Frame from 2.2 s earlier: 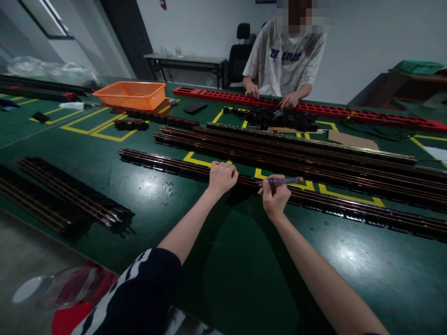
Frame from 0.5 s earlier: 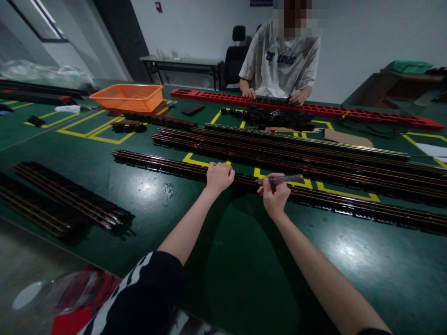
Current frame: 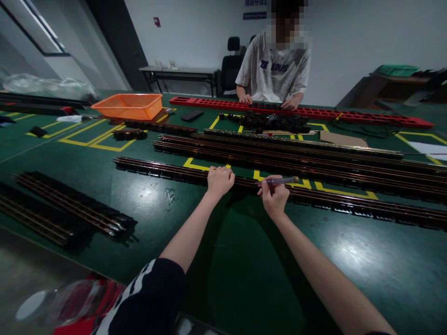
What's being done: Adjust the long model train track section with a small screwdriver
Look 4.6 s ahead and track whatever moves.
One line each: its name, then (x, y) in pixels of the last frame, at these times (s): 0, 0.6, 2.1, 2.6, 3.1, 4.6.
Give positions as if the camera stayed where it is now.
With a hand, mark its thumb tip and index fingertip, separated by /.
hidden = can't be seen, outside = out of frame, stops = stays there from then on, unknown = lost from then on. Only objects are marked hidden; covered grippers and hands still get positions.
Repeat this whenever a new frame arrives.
long black model train track section: (281, 192) (281, 191) (273, 191) (269, 191) stops
left hand: (231, 172)/(230, 177) (239, 175)/(239, 178) (239, 175)/(238, 179) (232, 172)/(231, 178) (238, 175)/(236, 179) (244, 176)/(242, 180)

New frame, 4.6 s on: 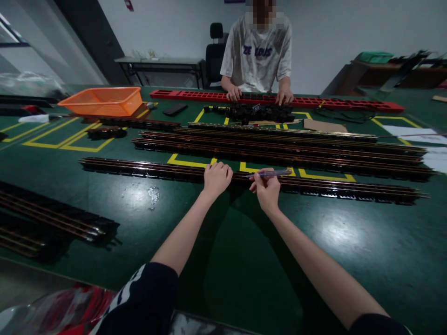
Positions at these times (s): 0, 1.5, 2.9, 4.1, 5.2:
long black model train track section: (254, 181) (249, 179) (238, 178) (239, 177) (233, 177)

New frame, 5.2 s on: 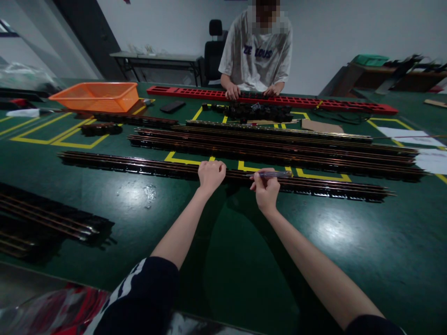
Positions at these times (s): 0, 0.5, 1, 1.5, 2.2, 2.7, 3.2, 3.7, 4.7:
long black model train track section: (230, 176) (223, 174) (224, 175) (227, 175) (222, 175) (221, 174) (219, 174) (219, 174) (210, 174)

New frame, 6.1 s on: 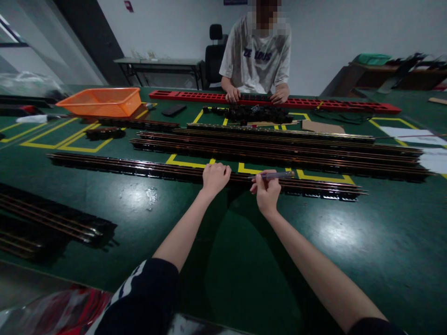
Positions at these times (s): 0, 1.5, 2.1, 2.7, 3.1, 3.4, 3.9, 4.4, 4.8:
long black model train track section: (212, 176) (210, 176) (201, 175) (202, 175) (202, 175) (199, 175) (197, 175) stops
left hand: (229, 166)/(226, 174) (231, 168)/(229, 175) (219, 166)/(218, 173) (219, 165)/(218, 172) (226, 167)/(224, 175) (223, 166)/(220, 175) (221, 166)/(219, 175) (222, 166)/(219, 175) (227, 169)/(226, 175)

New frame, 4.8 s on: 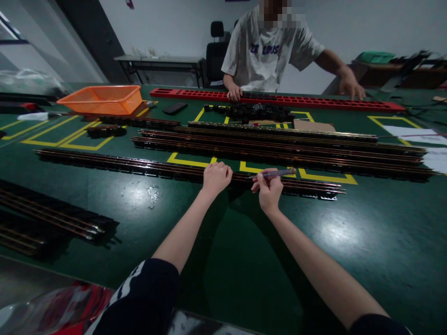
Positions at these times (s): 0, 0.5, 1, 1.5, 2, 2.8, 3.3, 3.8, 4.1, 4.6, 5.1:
long black model train track section: (196, 173) (193, 172) (186, 172) (187, 172) (188, 172) (184, 172) (182, 171) (177, 171) (171, 171) stops
left hand: (229, 167)/(227, 173) (226, 164)/(224, 174) (219, 164)/(217, 172) (218, 164)/(216, 170) (223, 166)/(221, 173) (219, 165)/(217, 172) (229, 167)/(228, 173) (222, 165)/(221, 173) (216, 164)/(215, 171) (215, 163)/(215, 169) (230, 168)/(228, 173)

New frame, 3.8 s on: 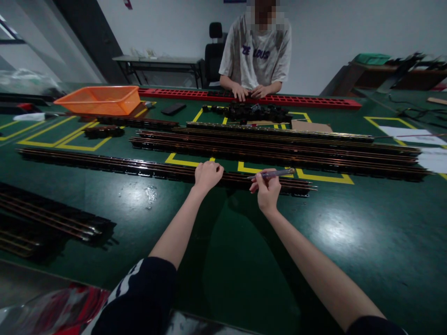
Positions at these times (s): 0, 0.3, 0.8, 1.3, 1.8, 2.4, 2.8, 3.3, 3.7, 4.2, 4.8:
long black model train track section: (175, 171) (169, 171) (171, 171) (169, 171) (169, 171) (169, 171) (164, 170) (166, 170) (164, 169) (160, 170) (159, 170)
left hand: (220, 166)/(219, 173) (214, 165)/(213, 171) (213, 164)/(213, 169) (228, 168)/(226, 173) (227, 167)/(226, 174) (226, 167)/(224, 173) (220, 166)/(219, 172) (225, 167)/(225, 172) (229, 167)/(228, 174) (225, 166)/(223, 173) (223, 166)/(222, 172)

